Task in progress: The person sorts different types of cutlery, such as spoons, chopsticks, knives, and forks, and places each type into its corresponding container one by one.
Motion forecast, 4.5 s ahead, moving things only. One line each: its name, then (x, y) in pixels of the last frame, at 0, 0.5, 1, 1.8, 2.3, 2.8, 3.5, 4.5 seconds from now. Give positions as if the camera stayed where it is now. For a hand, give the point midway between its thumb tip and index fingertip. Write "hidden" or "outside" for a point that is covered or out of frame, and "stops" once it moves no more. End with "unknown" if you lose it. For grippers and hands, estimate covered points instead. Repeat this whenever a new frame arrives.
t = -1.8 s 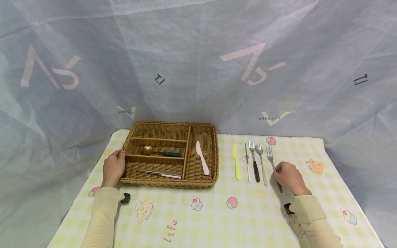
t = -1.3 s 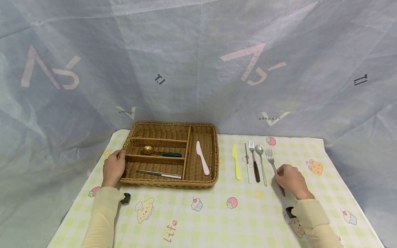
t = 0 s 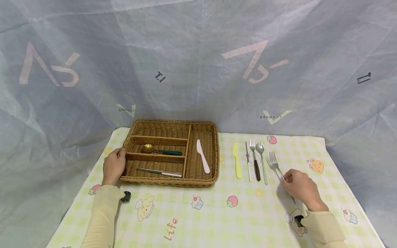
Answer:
silver metal fork: (281, 174) (284, 174) (286, 174) (274, 163) (259, 155) (241, 147) (204, 135) (172, 131)
right hand: (286, 181) (288, 182) (290, 180) (278, 171) (263, 162) (244, 151) (209, 137) (177, 129)

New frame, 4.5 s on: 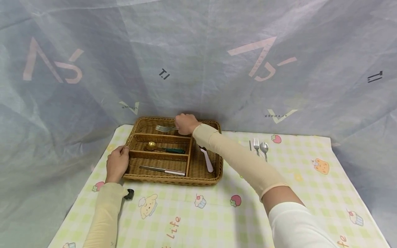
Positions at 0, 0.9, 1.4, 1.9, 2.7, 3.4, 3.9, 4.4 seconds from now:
silver metal fork: (175, 129) (167, 131) (166, 132) (169, 134) stops
right hand: (181, 127) (169, 131) (170, 131) (172, 132) (221, 147) (253, 174) (269, 171) (268, 164)

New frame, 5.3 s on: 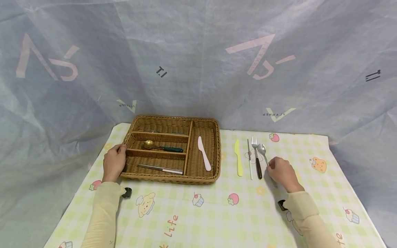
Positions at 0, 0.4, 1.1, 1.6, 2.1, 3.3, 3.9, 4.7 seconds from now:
silver spoon with pale green handle: (267, 163) (270, 167) (276, 175) (280, 180) (286, 180) (259, 152) (227, 141) (186, 136)
right hand: (271, 167) (274, 172) (280, 179) (284, 184) (291, 184) (261, 156) (231, 145) (195, 137)

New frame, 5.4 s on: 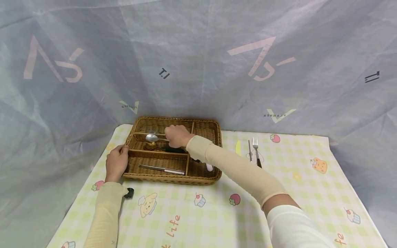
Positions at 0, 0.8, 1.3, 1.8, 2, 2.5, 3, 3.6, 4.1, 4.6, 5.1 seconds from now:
right hand: (171, 140) (165, 146) (165, 147) (167, 141) (170, 144) (193, 146) (217, 160) (243, 176) (268, 181) (268, 167) (260, 161)

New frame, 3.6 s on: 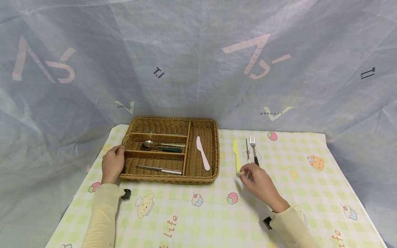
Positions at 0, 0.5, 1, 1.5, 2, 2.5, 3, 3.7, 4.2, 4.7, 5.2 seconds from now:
fork with dark brown handle: (256, 157) (256, 157) (256, 157) (256, 157) (256, 158) (257, 159) (261, 164) (271, 173) (274, 170) (262, 156) (237, 139)
right hand: (240, 174) (265, 179) (265, 165) (257, 160) (257, 163) (259, 165) (265, 172) (273, 180) (276, 175) (265, 161) (242, 144)

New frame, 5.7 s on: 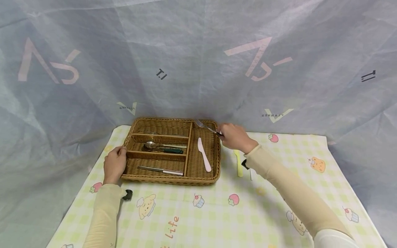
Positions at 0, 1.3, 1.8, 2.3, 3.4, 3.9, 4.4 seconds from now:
fork with dark brown handle: (216, 132) (167, 128) (168, 131) stops
right hand: (221, 136) (171, 128) (172, 129) (174, 130) (206, 142) (237, 162) (251, 172)

